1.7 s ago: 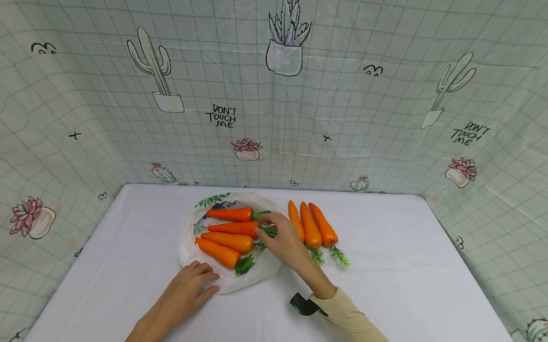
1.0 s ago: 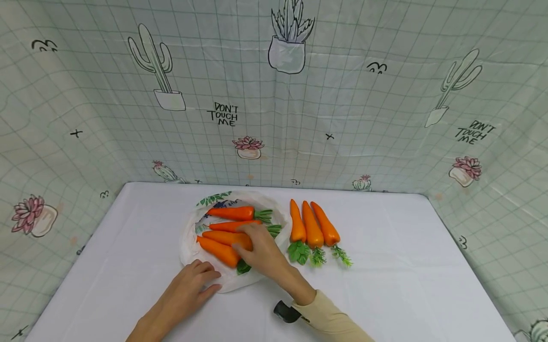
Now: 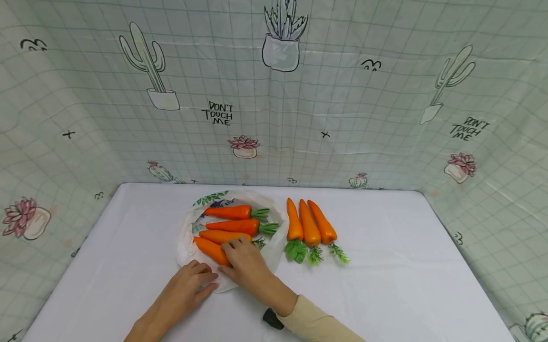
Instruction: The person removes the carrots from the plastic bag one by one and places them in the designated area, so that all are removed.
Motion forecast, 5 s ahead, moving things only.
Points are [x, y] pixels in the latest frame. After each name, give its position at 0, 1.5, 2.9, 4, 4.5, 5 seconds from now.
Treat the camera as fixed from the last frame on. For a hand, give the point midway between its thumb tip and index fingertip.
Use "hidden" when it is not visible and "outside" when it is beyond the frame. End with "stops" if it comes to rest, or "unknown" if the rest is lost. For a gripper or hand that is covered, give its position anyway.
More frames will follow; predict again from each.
orange carrot with broad dark leaves: [214, 252] [245, 229] [291, 200] [322, 201] [335, 205] [341, 214]
left hand: [221, 282] [221, 280] [202, 241] [196, 222] [194, 216] [196, 210]
right hand: [225, 257] [253, 234] [297, 208] [328, 210] [340, 212] [346, 218]

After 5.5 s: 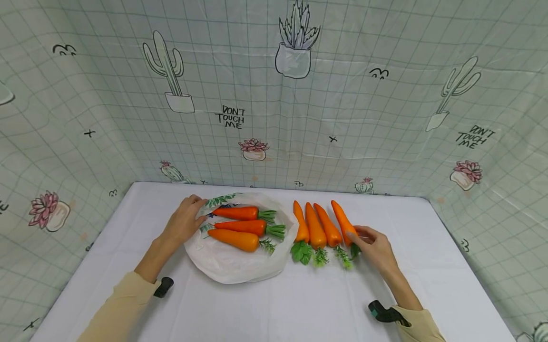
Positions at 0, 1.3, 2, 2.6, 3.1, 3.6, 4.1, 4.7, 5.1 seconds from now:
right hand: [351, 229] [342, 222] [317, 217] [289, 216] [265, 221] [251, 234] [246, 240] [245, 246] [248, 245]

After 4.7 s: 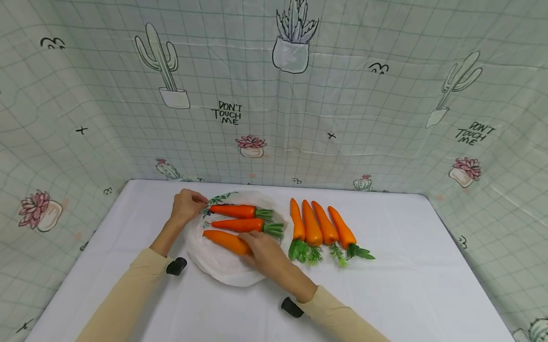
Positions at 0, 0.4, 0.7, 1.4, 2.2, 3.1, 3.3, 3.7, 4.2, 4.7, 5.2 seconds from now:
light orange carrot with feathery leaves: [230, 242] [233, 242] [240, 233] [274, 207] [329, 193] [360, 205] [363, 208] [366, 217] [365, 224] [360, 226] [356, 226]
right hand: [243, 244] [246, 243] [253, 237] [284, 217] [334, 205] [363, 215] [366, 218] [368, 225] [366, 232] [363, 235] [363, 230]

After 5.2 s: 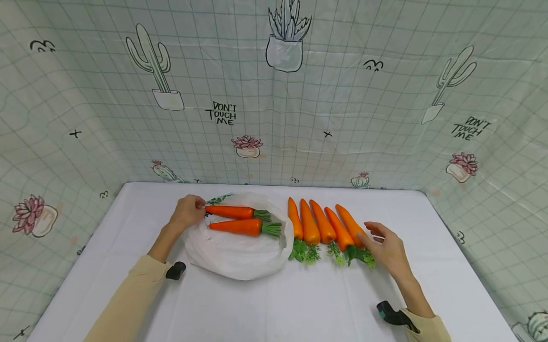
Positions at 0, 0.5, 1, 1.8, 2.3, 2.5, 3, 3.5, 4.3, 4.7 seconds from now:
red-orange carrot with green stalks: [239, 227] [239, 227] [239, 227] [239, 227] [239, 227] [239, 227] [239, 227] [237, 227] [237, 216] [246, 201]
left hand: [208, 207] [214, 200] [219, 202] [206, 212] [202, 220] [201, 221] [199, 222] stops
right hand: [361, 228] [348, 221] [325, 218] [283, 214] [264, 217] [259, 217] [249, 222] [249, 227] [249, 221] [254, 212]

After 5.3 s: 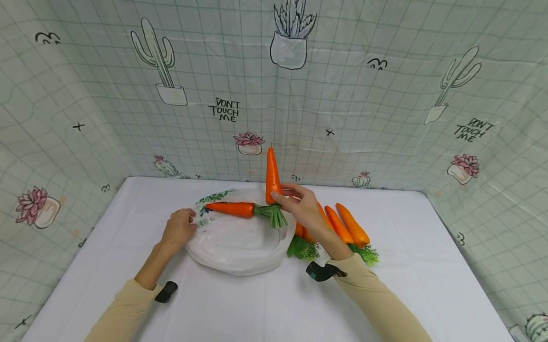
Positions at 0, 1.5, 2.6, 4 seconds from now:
red-orange carrot with green stalks: [273, 180] [335, 187] [371, 208] [365, 224]
right hand: [279, 189] [341, 196] [379, 217] [374, 225]

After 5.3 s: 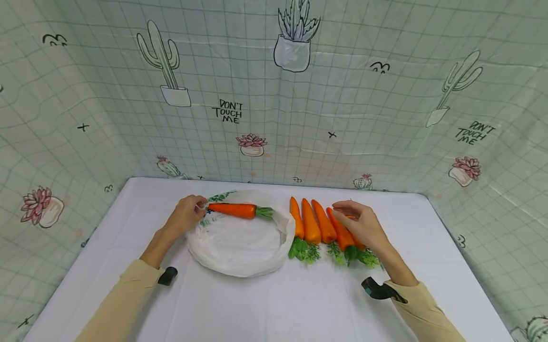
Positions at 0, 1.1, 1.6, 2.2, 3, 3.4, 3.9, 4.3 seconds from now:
left hand: [210, 207] [215, 199] [227, 194] stops
right hand: [334, 209] [275, 203] [258, 209] [241, 214] [240, 216] [239, 214] [239, 216] [240, 220]

